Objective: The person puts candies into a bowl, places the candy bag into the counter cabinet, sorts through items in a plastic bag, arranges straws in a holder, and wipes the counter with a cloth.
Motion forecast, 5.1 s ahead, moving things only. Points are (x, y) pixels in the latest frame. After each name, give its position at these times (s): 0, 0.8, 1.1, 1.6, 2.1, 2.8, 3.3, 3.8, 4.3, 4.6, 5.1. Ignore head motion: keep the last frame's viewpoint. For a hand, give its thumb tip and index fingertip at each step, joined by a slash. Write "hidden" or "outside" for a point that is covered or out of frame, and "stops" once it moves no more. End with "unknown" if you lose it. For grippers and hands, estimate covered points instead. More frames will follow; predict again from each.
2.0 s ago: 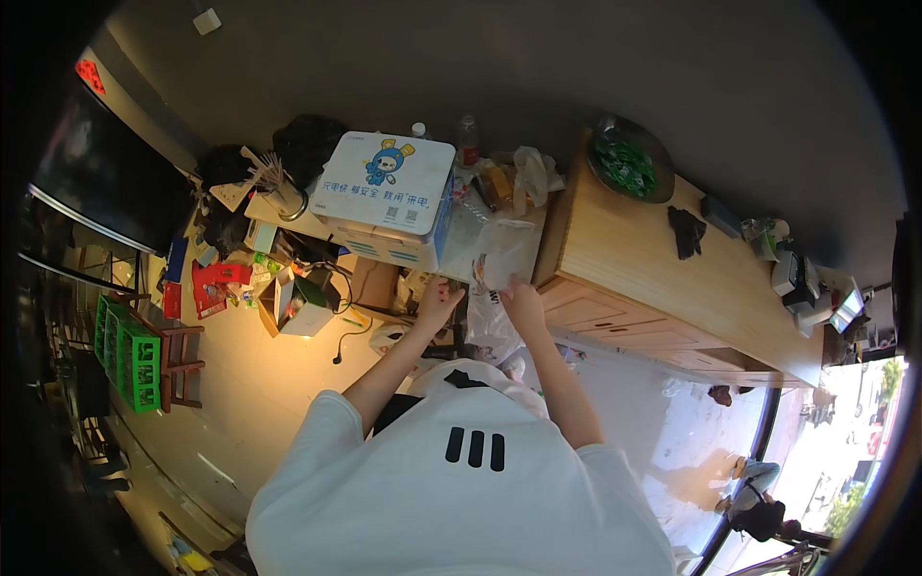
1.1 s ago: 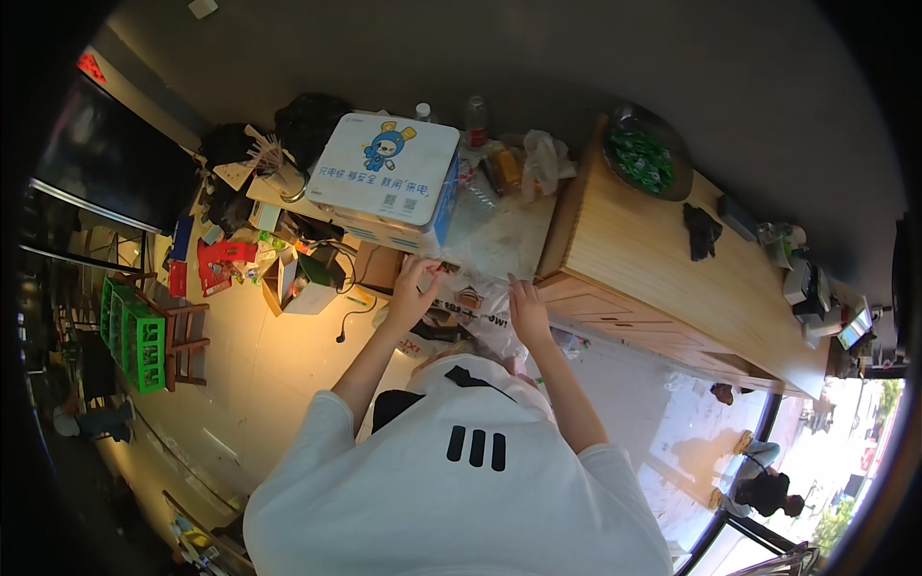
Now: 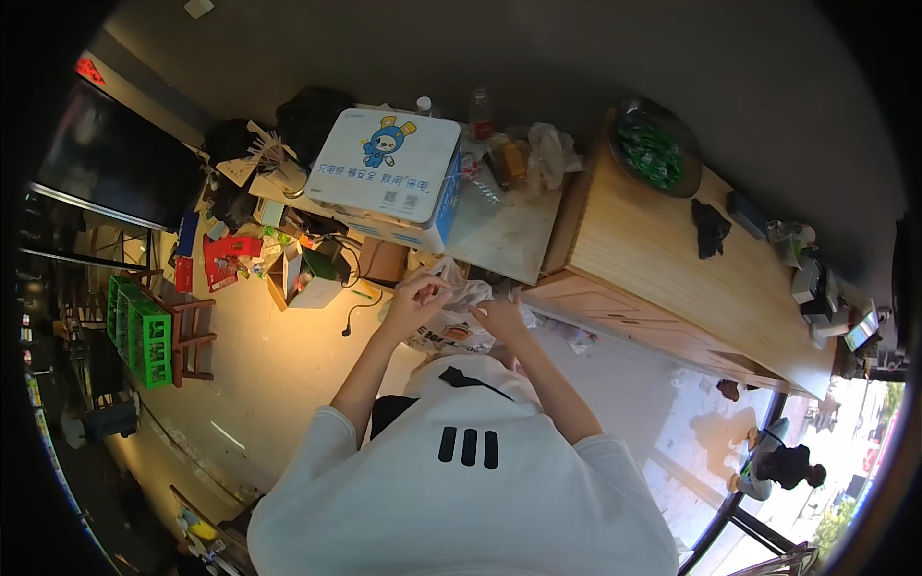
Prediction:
translucent printed plastic bag: (457, 310) (477, 295) (468, 282) (460, 282) (456, 282) (446, 278) (442, 279) (442, 277) (441, 278) (445, 280) (446, 287)
clear container with orange contents: (509, 161) (509, 161) (509, 161) (509, 161) (509, 161) (509, 161) (507, 160) (507, 158) (498, 181) (513, 208) (511, 208)
left hand: (450, 299)/(448, 288) (440, 294)/(446, 262) (441, 299)/(447, 262) (431, 292)/(435, 256) (428, 289)/(438, 253) (429, 305)/(435, 269) (427, 310)/(429, 275) (426, 312)/(429, 275) (427, 304)/(432, 270) (435, 302)/(442, 269) (429, 307)/(439, 282)
right hand: (469, 315)/(477, 312) (515, 287)/(511, 270) (521, 261)/(525, 260) (514, 299)/(518, 296) (537, 316)/(539, 312) (485, 207)/(494, 193) (494, 194)/(502, 192) (515, 175)/(515, 171) (510, 215)/(508, 206) (521, 235)/(519, 236) (515, 229)/(518, 232)

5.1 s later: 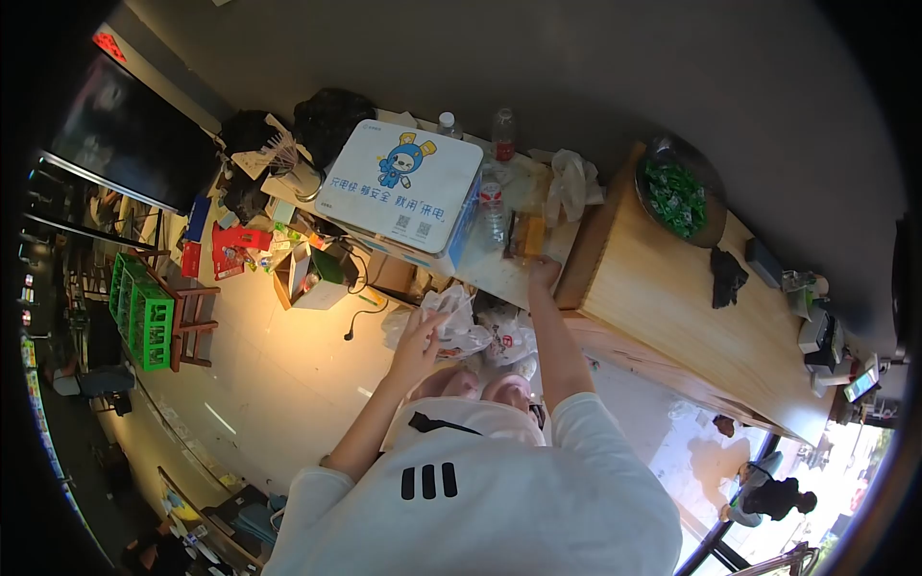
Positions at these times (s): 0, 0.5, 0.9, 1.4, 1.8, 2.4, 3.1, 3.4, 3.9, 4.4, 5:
translucent printed plastic bag: (454, 320) (452, 321) (444, 320) (450, 303) (519, 301) (526, 286) (513, 297) (507, 301) (500, 313) (519, 275) (518, 259)
clear container with orange contents: (527, 236) (518, 278) (484, 334) (453, 307) (518, 314) (529, 289) (515, 295) (508, 293) (497, 308) (524, 265) (530, 247)
left hand: (435, 338)/(447, 314) (436, 318)/(446, 291) (471, 342)/(492, 320) (487, 347)/(506, 326) (503, 323)/(524, 306) (491, 281)/(502, 265) (486, 294)/(498, 275) (481, 296)/(494, 278) (467, 297)/(479, 275) (488, 296)/(499, 271) (472, 296)/(482, 275)
right hand: (529, 257)/(532, 260) (533, 305)/(533, 306) (504, 329)/(504, 329) (491, 323)/(493, 318) (522, 314)/(523, 311) (532, 314)/(544, 301) (540, 307)/(542, 307) (535, 302)/(535, 300) (531, 287)/(531, 286) (554, 227)/(557, 230) (566, 189)/(574, 197)

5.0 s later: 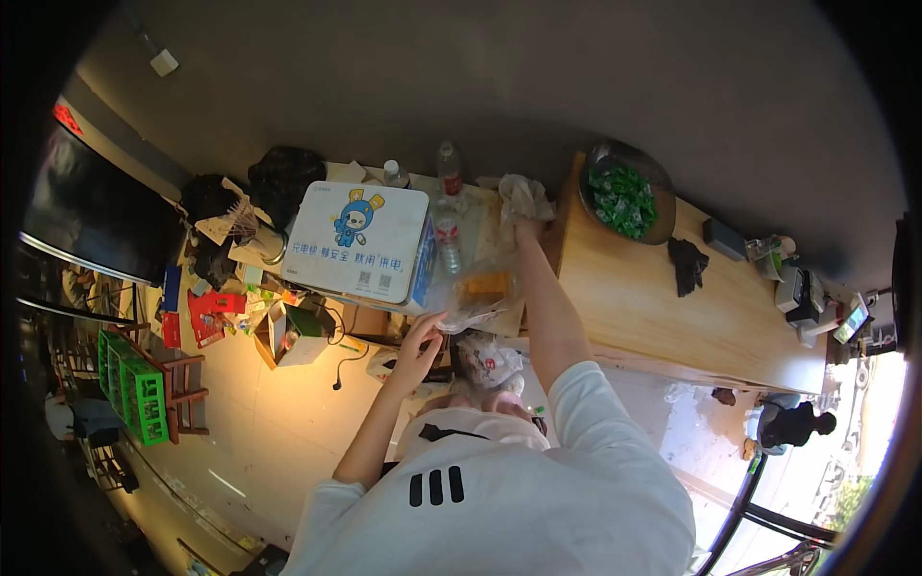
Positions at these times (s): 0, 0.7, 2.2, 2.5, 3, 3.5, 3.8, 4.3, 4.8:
translucent printed plastic bag: (477, 294) (473, 304) (480, 315) (471, 322) (468, 305) (475, 312) (472, 313) (465, 319) (460, 322)
clear container with orange contents: (484, 282) (481, 292) (485, 308) hidden hidden hidden hidden hidden hidden
crumpled whitish plastic wrapper: (524, 200) (511, 192) (511, 255) (494, 296) (475, 289) (481, 309) (479, 322) (469, 325) (462, 326)
left hand: (440, 336)/(446, 315) (447, 347)/(452, 326) (456, 322)/(447, 296) (447, 318)/(439, 293) (462, 335)/(461, 308) (463, 344)/(461, 318) (459, 346)/(458, 319) (421, 349)/(423, 327) (412, 351)/(412, 329)
right hand: (517, 211)/(527, 217) (470, 223)/(475, 216) (551, 230)/(542, 215) (540, 268)/(529, 253) (490, 311)/(486, 307) (499, 332)/(493, 319) (506, 319)/(499, 302) (513, 321)/(510, 313) (513, 322)/(511, 318)

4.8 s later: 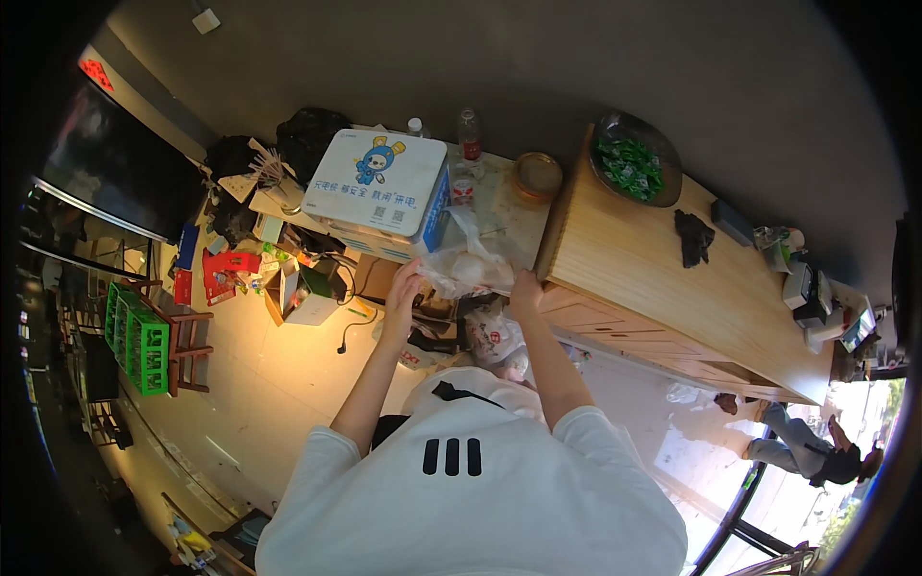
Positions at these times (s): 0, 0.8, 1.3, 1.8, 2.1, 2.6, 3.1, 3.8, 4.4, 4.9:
clear bottle with red label: (461, 192) (461, 192) (461, 192) (461, 192) (461, 192) (472, 192) (464, 183) (477, 266) (425, 318) hidden
left hand: (417, 282)/(419, 262) (407, 275)/(417, 264) (426, 272)/(434, 259) (440, 276)/(448, 265) (458, 297)/(469, 292) (451, 298)/(461, 293) (455, 305)/(465, 300) (420, 245)/(437, 238) (425, 254)/(446, 250) (423, 259)/(442, 258)
right hand: (520, 280)/(518, 277) (514, 246)/(514, 245) (522, 230)/(526, 221) (475, 227)/(475, 225) (469, 180)/(470, 179) (464, 214)/(464, 208) (472, 181)/(475, 166) (511, 317)/(513, 271) (441, 311)/(447, 300) (459, 336)/(453, 333)

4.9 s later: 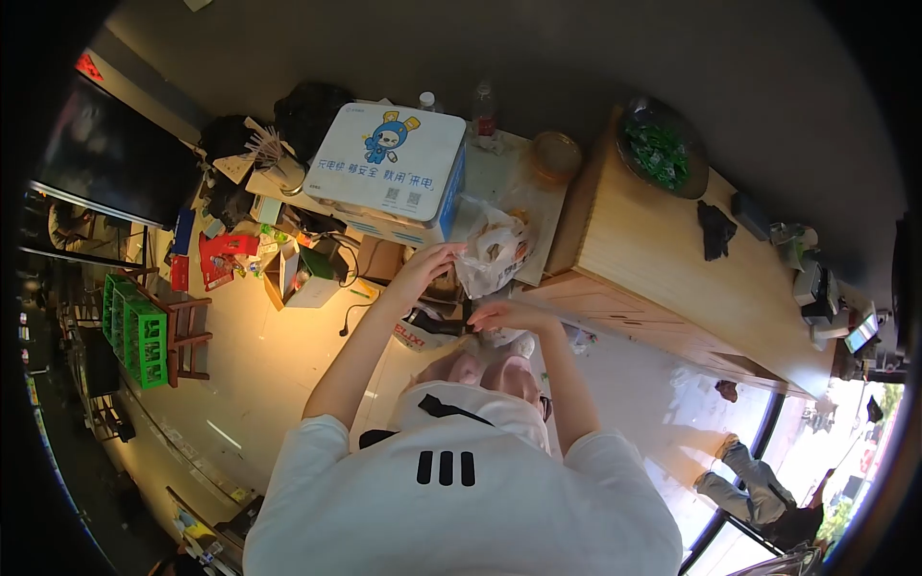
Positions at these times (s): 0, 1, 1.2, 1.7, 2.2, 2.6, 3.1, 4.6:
translucent printed plastic bag: (491, 252) (489, 217) (490, 214) (489, 220) (490, 247) (487, 272) (485, 270) (517, 225)
uncapped clear bottle with red label: (484, 111) (484, 109) (483, 108) (490, 119) (515, 140) (510, 210) (498, 247) hidden
left hand: (443, 247)/(462, 245) (460, 253)/(473, 241) (465, 249)/(478, 239) (459, 245)/(473, 239) (443, 239)/(462, 237) (452, 244)/(473, 239) (460, 225)/(480, 216) (532, 232)/(527, 209)
right hand: (479, 329)/(471, 325) (480, 128)/(475, 115) (473, 121)/(470, 105) (484, 125)/(482, 107) (529, 153)/(513, 133) (518, 217)/(504, 193) (493, 263)/(488, 245) (530, 208)/(520, 193)

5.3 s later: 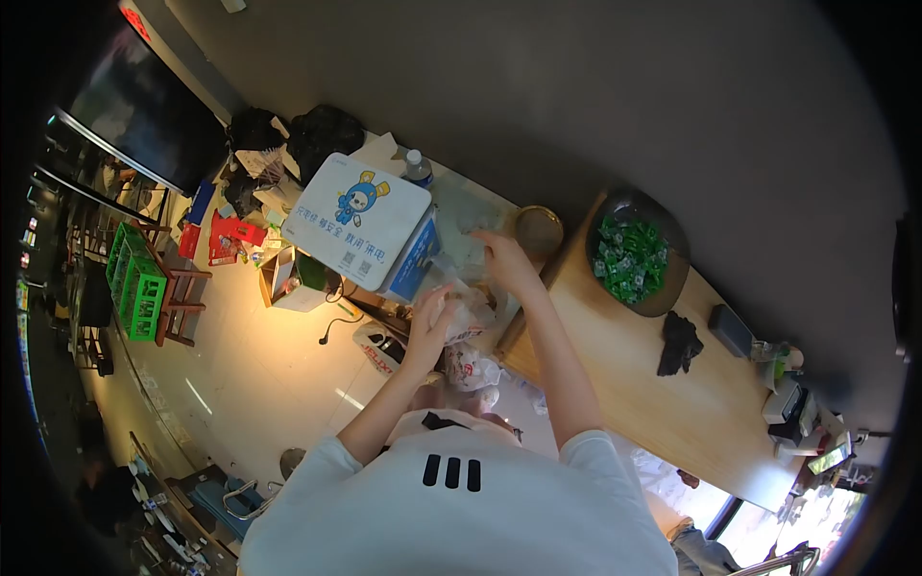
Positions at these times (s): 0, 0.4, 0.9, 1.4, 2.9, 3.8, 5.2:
translucent printed plastic bag: (464, 310) (454, 298) (442, 303) (437, 326) (439, 349) (446, 347) (443, 321)
white-capped bottle with blue label: (416, 170) (416, 170) (426, 171) (472, 239) (422, 342) (433, 346) (424, 330)
dark cloth: (678, 343) (678, 343) (678, 343) (678, 343) (678, 343) (536, 352) (369, 239)
left hand: (452, 309)/(452, 289) (432, 321)/(436, 300) (420, 330)/(424, 311) (405, 318)/(420, 307) (394, 328)/(408, 313) (444, 343)/(445, 325) (426, 336)/(431, 320)
right hand: (488, 250)/(475, 236) (438, 167)/(423, 150) (429, 166)/(418, 153) (499, 218)/(495, 187) (570, 361)/(581, 348) (543, 366)/(546, 351) (476, 301)/(479, 289)

